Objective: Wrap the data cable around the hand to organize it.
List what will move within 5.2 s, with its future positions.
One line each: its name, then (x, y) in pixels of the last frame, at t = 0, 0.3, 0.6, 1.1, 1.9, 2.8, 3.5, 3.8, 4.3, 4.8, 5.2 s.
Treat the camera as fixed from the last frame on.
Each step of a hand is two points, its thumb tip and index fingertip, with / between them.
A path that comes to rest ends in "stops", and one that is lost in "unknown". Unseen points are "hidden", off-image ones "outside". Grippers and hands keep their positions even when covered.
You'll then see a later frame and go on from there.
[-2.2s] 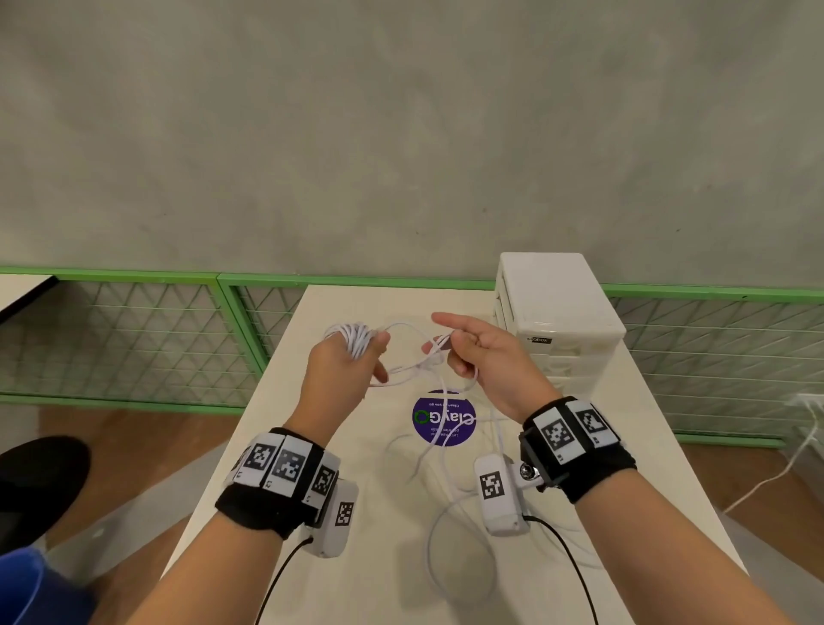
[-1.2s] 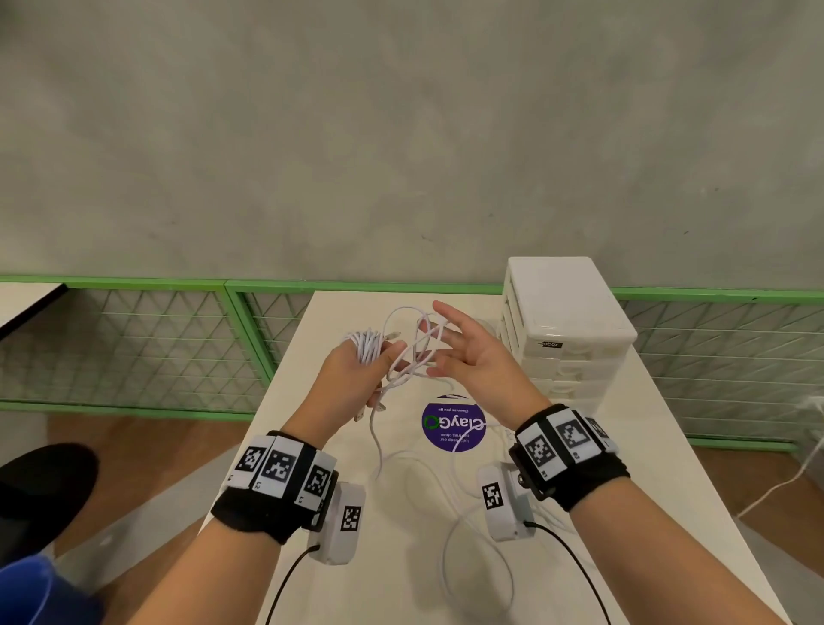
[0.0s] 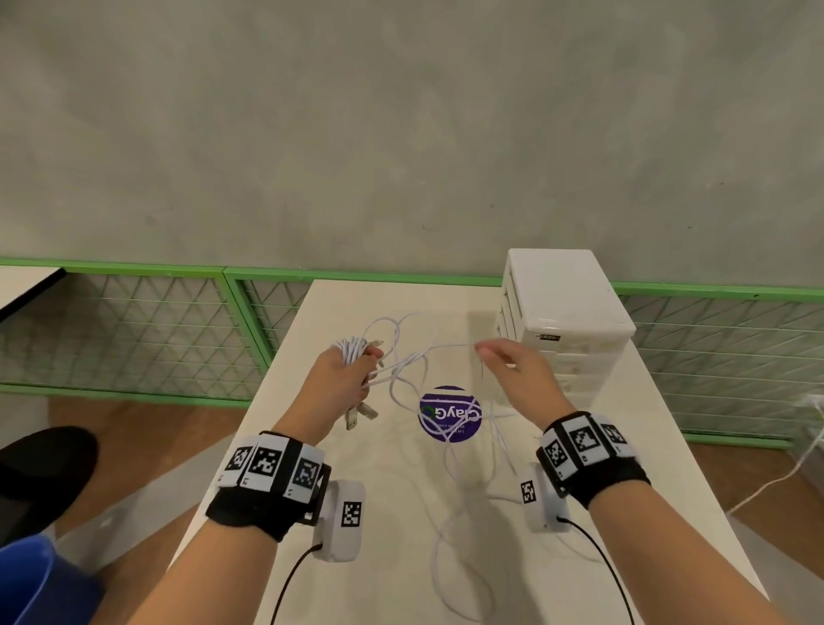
white data cable bundle: (353, 349) (357, 346) (332, 341) (350, 335) (375, 354) (363, 342) (307, 322) (349, 325) (293, 329) (370, 341) (384, 350)
left hand: (372, 356)/(382, 358) (378, 353)/(387, 354) (353, 346)/(359, 351) (368, 342)/(379, 342) (399, 367)/(397, 361) (380, 355)/(387, 356) (329, 318)/(339, 344) (366, 324)/(375, 347) (316, 329)/(327, 353) (394, 340)/(397, 351) (407, 364)/(416, 377)
right hand: (483, 350)/(475, 341) (451, 340)/(439, 331) (549, 370)/(544, 389) (464, 368)/(468, 325) (467, 356)/(453, 340) (445, 364)/(438, 363) (589, 404)/(591, 413) (440, 365)/(426, 351) (585, 392)/(569, 388) (459, 367)/(446, 343) (404, 379)/(399, 353)

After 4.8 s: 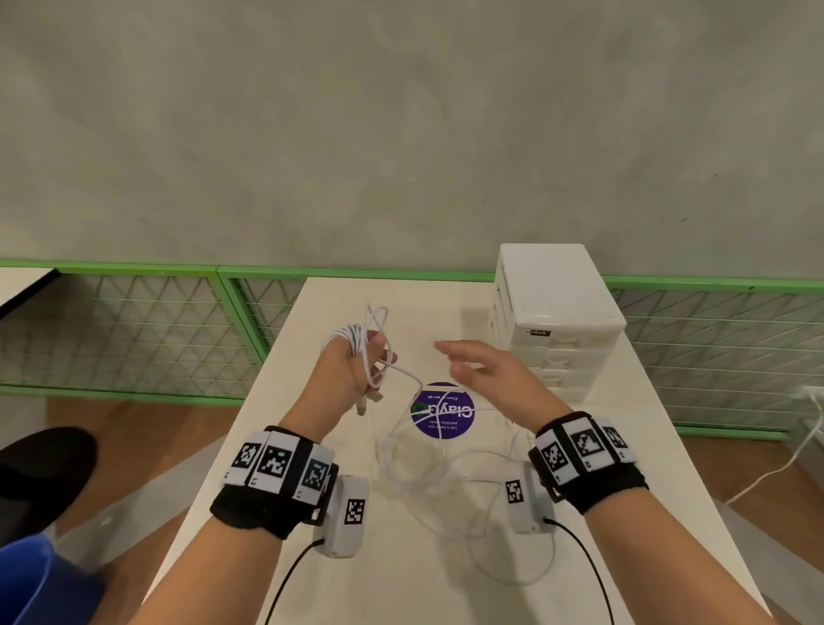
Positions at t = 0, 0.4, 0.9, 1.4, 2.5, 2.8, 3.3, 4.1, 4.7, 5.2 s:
white data cable bundle: (357, 339) (370, 348) (367, 367) (368, 353) (361, 342) (317, 340) (363, 338) (317, 338) (366, 321) (335, 319)
left hand: (381, 337)/(385, 348) (394, 362)/(403, 374) (403, 378)/(387, 393) (395, 352)/(394, 380) (392, 340)/(373, 363) (345, 332)/(335, 355) (388, 335)/(378, 354) (338, 332)/(335, 352) (391, 317)/(382, 333) (358, 314)/(350, 331)
right hand: (445, 363)/(433, 340) (390, 376)/(384, 351) (542, 313)/(528, 315) (431, 350)/(434, 337) (455, 336)/(447, 344) (557, 315)/(548, 299) (485, 329)/(486, 305) (598, 396)/(580, 393) (440, 369)/(429, 338) (497, 339)/(494, 329)

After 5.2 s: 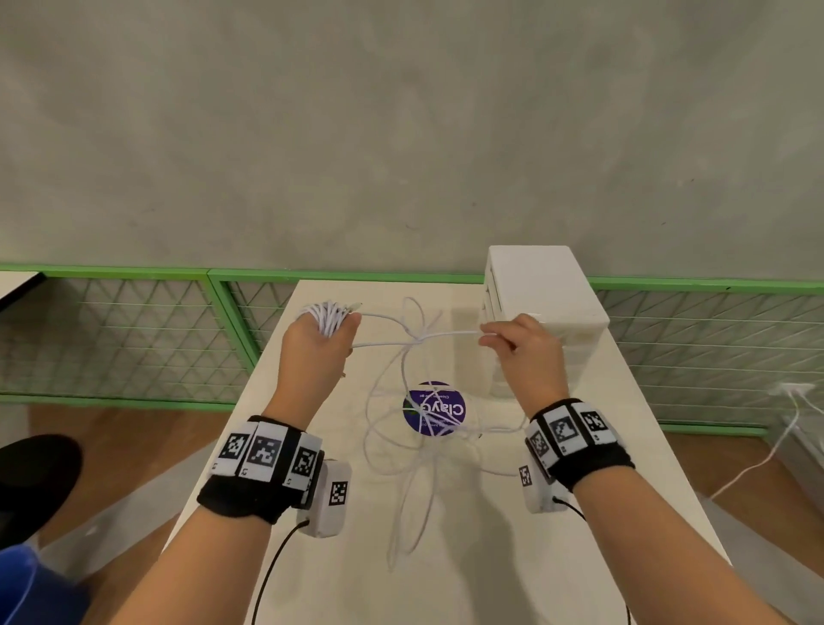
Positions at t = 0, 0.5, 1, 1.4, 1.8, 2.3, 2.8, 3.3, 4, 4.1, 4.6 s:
white data cable bundle: (330, 317) (334, 312) (378, 342) (364, 376) (386, 366) (401, 375) (386, 386) (398, 371) (376, 397) (364, 391) (383, 349)
left hand: (352, 312)/(344, 328) (357, 305)/(347, 325) (428, 364)/(399, 355) (385, 383)/(364, 395) (403, 379)/(388, 387) (423, 383)/(409, 385) (402, 394)/(386, 409) (422, 377)/(406, 392) (399, 403)/(378, 414) (387, 395)/(370, 408) (409, 355)/(390, 369)
right hand: (486, 336)/(483, 326) (547, 376)/(543, 359) (409, 348)/(404, 348) (505, 282)/(499, 280) (439, 338)/(431, 316) (408, 322)/(395, 328) (551, 273)/(536, 272) (417, 367)/(415, 366) (528, 233)/(512, 241) (551, 248)/(534, 251) (436, 336)/(424, 330)

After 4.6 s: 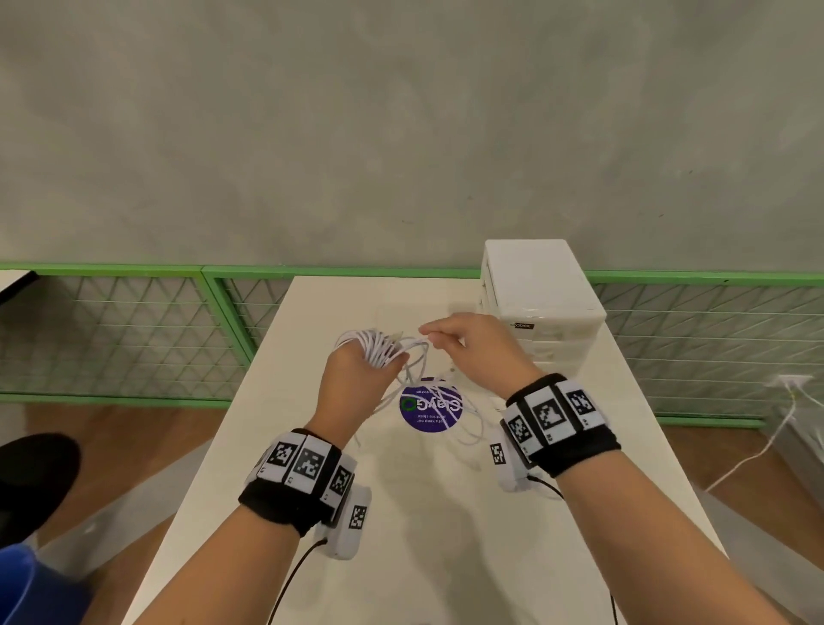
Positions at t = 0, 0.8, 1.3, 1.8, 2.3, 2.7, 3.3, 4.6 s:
white data cable bundle: (377, 347) (364, 367) (364, 315) (327, 328) (349, 326) (356, 328) (330, 309) (346, 327)
left hand: (404, 353)/(384, 367) (392, 367)/(371, 390) (391, 316)/(390, 339) (355, 321)/(357, 344) (378, 321)/(384, 342) (387, 317)/(393, 337) (363, 309)/(367, 321) (371, 333)/(385, 350)
right hand: (430, 333)/(418, 327) (477, 278)/(468, 287) (407, 363)/(394, 352) (472, 301)/(452, 310) (456, 317)/(445, 314) (443, 323)/(429, 324) (447, 327)/(432, 328) (454, 337)/(446, 316)

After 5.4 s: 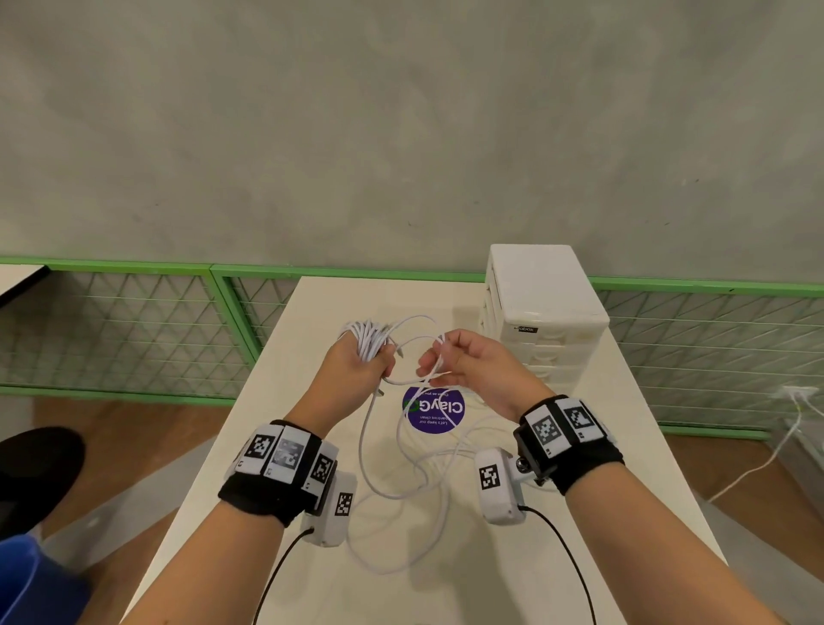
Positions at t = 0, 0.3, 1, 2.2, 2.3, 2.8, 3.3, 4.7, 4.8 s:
white data cable bundle: (369, 339) (372, 343) (371, 328) (328, 316) (337, 316) (361, 324) (374, 335) (347, 306) (339, 306)
left hand: (387, 343)/(389, 358) (389, 355)/(388, 369) (403, 347)/(397, 354) (353, 327)/(339, 335) (358, 329)/(347, 339) (379, 336)/(372, 348) (433, 389)/(400, 366) (380, 304)/(373, 333) (369, 305)/(362, 333)
right hand: (437, 346)/(432, 354) (464, 329)/(455, 338) (445, 376)/(442, 380) (547, 307)/(543, 324) (531, 314)/(529, 330) (432, 366)/(423, 351) (415, 353)/(416, 353) (446, 348)/(421, 348) (465, 337)/(442, 340)

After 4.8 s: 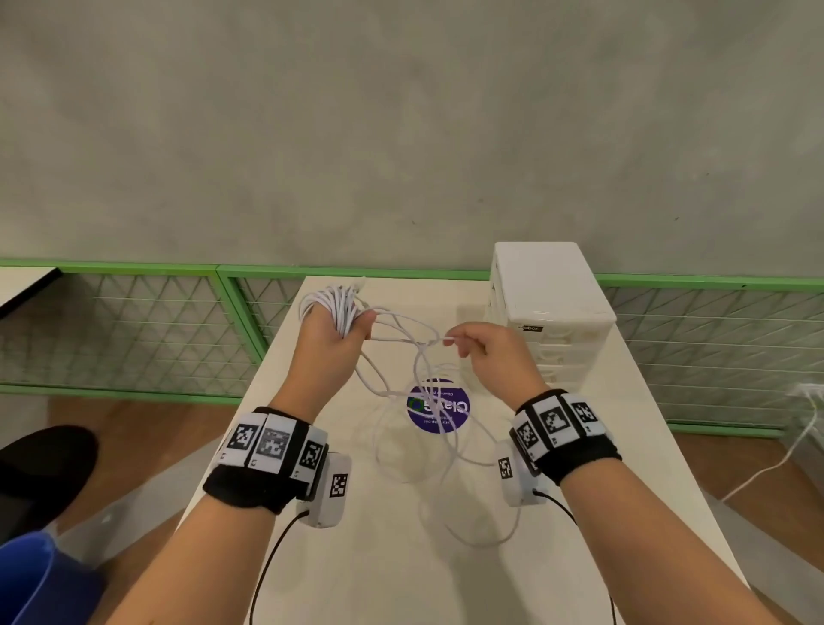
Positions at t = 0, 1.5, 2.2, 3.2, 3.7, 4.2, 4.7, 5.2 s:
white data cable bundle: (340, 307) (341, 330) (372, 334) (351, 328) (325, 323) (351, 327) (298, 330) (326, 332)
left hand: (369, 306)/(362, 334) (368, 326)/(365, 357) (402, 334)/(398, 353) (382, 327)/(375, 349) (354, 321)/(350, 343) (383, 324)/(376, 344) (330, 324)/(330, 346) (359, 328)/(357, 356)
right hand: (467, 337)/(444, 341) (512, 374)/(516, 358) (420, 377)/(409, 358) (488, 371)/(467, 327) (515, 385)/(500, 378) (443, 369)/(422, 363) (541, 405)/(530, 408) (443, 371)/(427, 365)

